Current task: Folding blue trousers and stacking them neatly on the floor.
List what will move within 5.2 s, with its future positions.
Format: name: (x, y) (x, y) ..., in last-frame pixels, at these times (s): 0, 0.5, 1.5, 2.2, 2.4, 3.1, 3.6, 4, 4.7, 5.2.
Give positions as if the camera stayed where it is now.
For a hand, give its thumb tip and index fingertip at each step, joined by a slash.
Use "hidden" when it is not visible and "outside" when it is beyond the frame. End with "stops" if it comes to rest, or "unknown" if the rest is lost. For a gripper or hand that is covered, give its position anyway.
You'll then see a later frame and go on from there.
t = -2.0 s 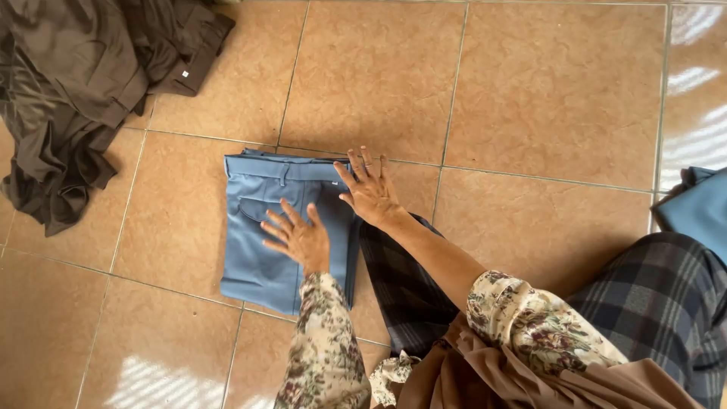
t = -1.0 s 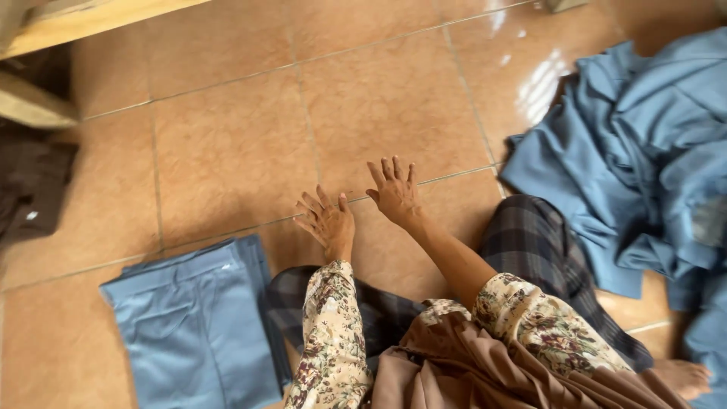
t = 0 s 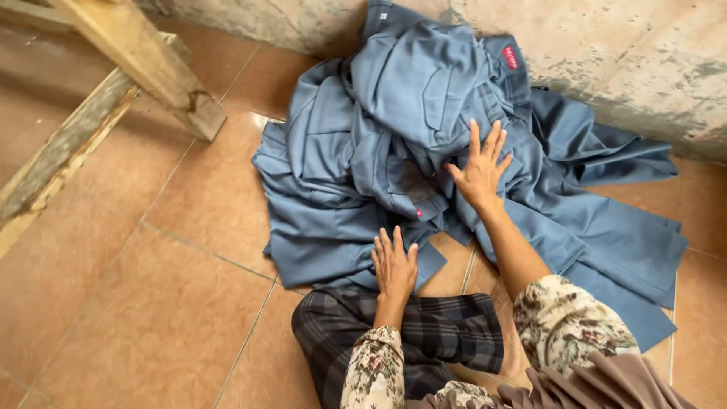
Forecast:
blue trousers: (437, 97) (421, 134) (395, 209) (340, 227) (336, 224) (316, 235) (275, 247) (248, 297) (228, 306) (278, 309)
left hand: (416, 247)/(397, 228) (373, 246)/(364, 238) (345, 296)/(312, 267) (242, 350)/(227, 337) (285, 327)/(233, 323) (217, 312)/(220, 315) (95, 350)/(94, 337) outside outside outside
right hand: (447, 169)/(473, 124) (410, 213)/(413, 181) (425, 169)/(414, 152) (331, 333)/(305, 299) (307, 299)/(309, 289) (242, 251)/(244, 242) (150, 203)/(166, 201) (83, 337)/(66, 331) (41, 365)/(19, 369) outside

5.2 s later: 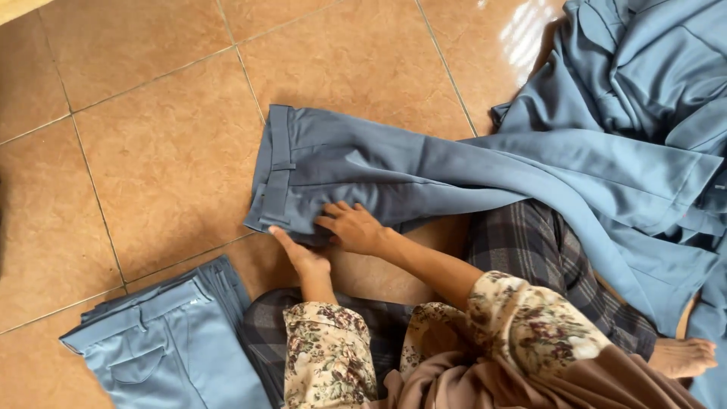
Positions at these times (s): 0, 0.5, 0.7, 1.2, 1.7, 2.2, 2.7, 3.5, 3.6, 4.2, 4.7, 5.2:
blue trousers: (437, 176) (404, 176) (353, 178) (339, 185) (349, 179) (354, 165) (328, 162) (325, 163) (322, 163) (365, 170) (369, 170) (307, 201)
left hand: (266, 224)/(291, 220) (234, 192)/(225, 204) (177, 232)/(173, 243) (341, 226)/(338, 216) (331, 216)/(336, 218) (244, 188)/(248, 195) (282, 201)/(294, 209) (248, 153)/(252, 173) (248, 146)/(254, 166) (292, 171)/(291, 154) (312, 190)/(310, 182) (232, 229)/(226, 227)
right hand: (335, 242)/(319, 221) (414, 206)/(395, 188) (408, 205)/(394, 188) (540, 165)/(532, 156) (609, 259)/(595, 219) (641, 103)/(636, 118) (505, 134)/(512, 133) (518, 140)/(531, 134) (512, 142)/(522, 135) (646, 68)/(650, 72) (639, 70)/(638, 69) (485, 139)/(492, 137)

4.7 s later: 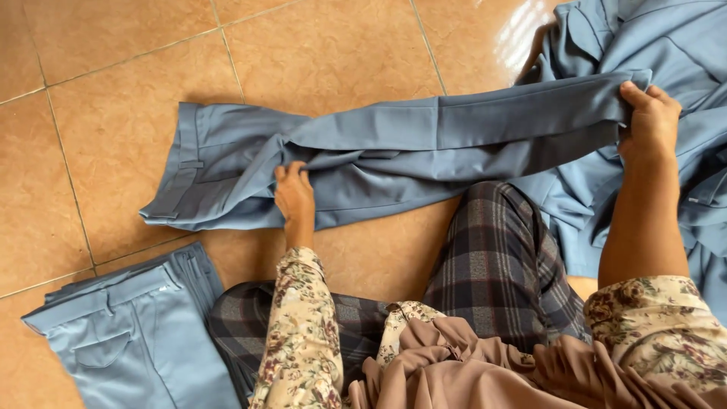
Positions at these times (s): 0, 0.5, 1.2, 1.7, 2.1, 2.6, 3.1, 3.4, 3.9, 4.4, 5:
blue trousers: (363, 159) (299, 185) (269, 172) (276, 169) (286, 173) (283, 172) (274, 191) (283, 186) (281, 174) (262, 174) (243, 179)
left hand: (304, 175)/(303, 166) (220, 207)/(214, 204) (231, 217)/(222, 229) (164, 244)/(178, 240) (225, 226)/(234, 235) (197, 249)/(199, 253) (211, 283)/(216, 304) (282, 212)/(281, 207) (236, 199)/(214, 195) (298, 180)/(297, 170) (251, 188)/(273, 180)
right hand: (629, 87)/(628, 85) (479, 141)/(486, 140) (450, 158)/(454, 127) (539, 84)/(541, 84) (521, 148)/(525, 145) (500, 155)/(510, 138) (526, 172)/(511, 149) (498, 171)/(496, 150) (455, 156)/(451, 130) (393, 114)/(407, 111) (477, 68)/(462, 50)

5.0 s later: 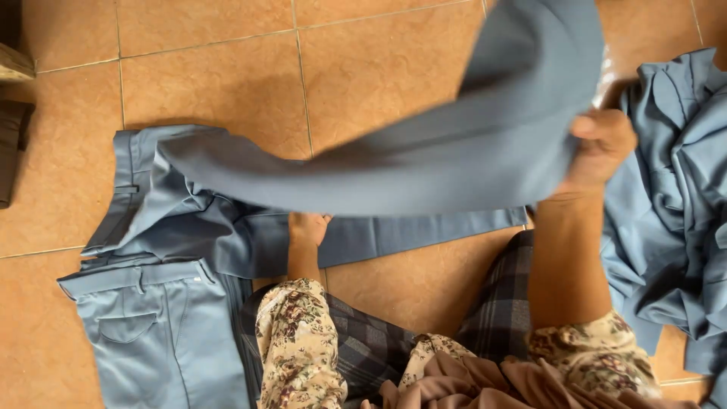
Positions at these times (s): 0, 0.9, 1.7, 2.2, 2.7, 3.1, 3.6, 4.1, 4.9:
blue trousers: (307, 187) (314, 190) (315, 192) (315, 195) (313, 191) (364, 173) (400, 170) (344, 170) (349, 171)
left hand: (298, 188)/(319, 182) (162, 161)/(167, 159) (221, 223)/(197, 227) (235, 243)/(202, 240) (299, 221)/(292, 205) (393, 214)/(387, 198) (462, 233)/(463, 197) (464, 241)/(470, 236) (360, 211)/(350, 186)
right hand: (579, 126)/(568, 105) (523, 109)/(531, 95) (506, 172)/(515, 162) (508, 177)/(519, 168) (489, 179)/(504, 169) (589, 177)/(597, 173) (703, 133)/(687, 124) (387, 149)/(393, 137) (496, 179)/(506, 176)

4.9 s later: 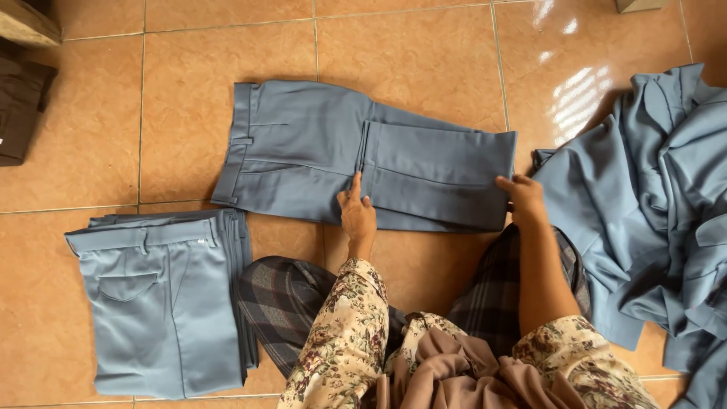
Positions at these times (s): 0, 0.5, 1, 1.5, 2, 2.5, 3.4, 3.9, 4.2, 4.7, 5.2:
blue trousers: (358, 159) (419, 164) (395, 176) (394, 177) (385, 183) (360, 167) (401, 175) (406, 165) (398, 166) (406, 173) (387, 221)
left hand: (366, 199)/(358, 173) (503, 225)/(446, 210) (443, 251)/(448, 252) (341, 214)/(316, 207) (350, 215)/(340, 211) (399, 168)/(379, 138) (328, 216)/(325, 215) (330, 216)/(331, 217) (332, 208)/(322, 218) (399, 230)/(392, 231) (365, 243)/(355, 242)
right hand: (501, 179)/(510, 177) (537, 139)/(541, 107) (397, 191)/(405, 169) (412, 210)/(412, 186) (405, 254)/(406, 206) (396, 228)/(404, 217) (452, 208)/(465, 207) (366, 195)/(374, 174) (374, 193)/(375, 174) (429, 192)/(434, 176) (454, 182)/(443, 190)

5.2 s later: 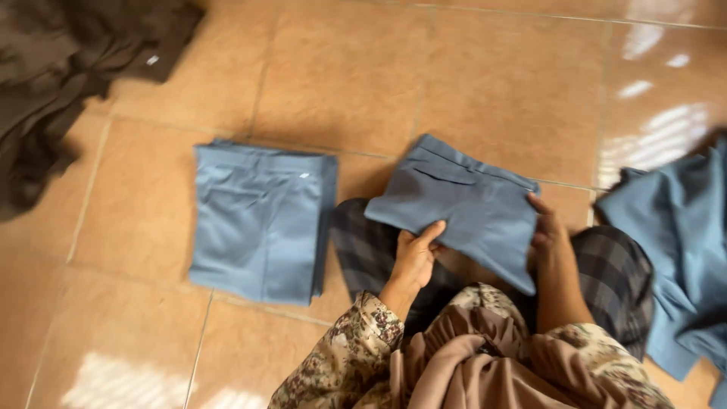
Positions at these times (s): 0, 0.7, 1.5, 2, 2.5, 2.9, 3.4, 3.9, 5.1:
blue trousers: (460, 210) (262, 228) (271, 253) (272, 247) (272, 247) hidden hidden hidden hidden
left hand: (443, 222)/(429, 222) (225, 279)/(211, 272) (254, 303)/(231, 311) (297, 218)/(275, 209) (392, 171)/(378, 159) (537, 201)/(535, 180) (662, 332)/(681, 319) outside (655, 242)/(653, 208)
right hand: (533, 188)/(518, 196) (330, 170)/(343, 138) (324, 208)/(333, 173) (343, 197)/(340, 171) (438, 178)/(448, 154) (571, 211)/(600, 196) outside outside outside

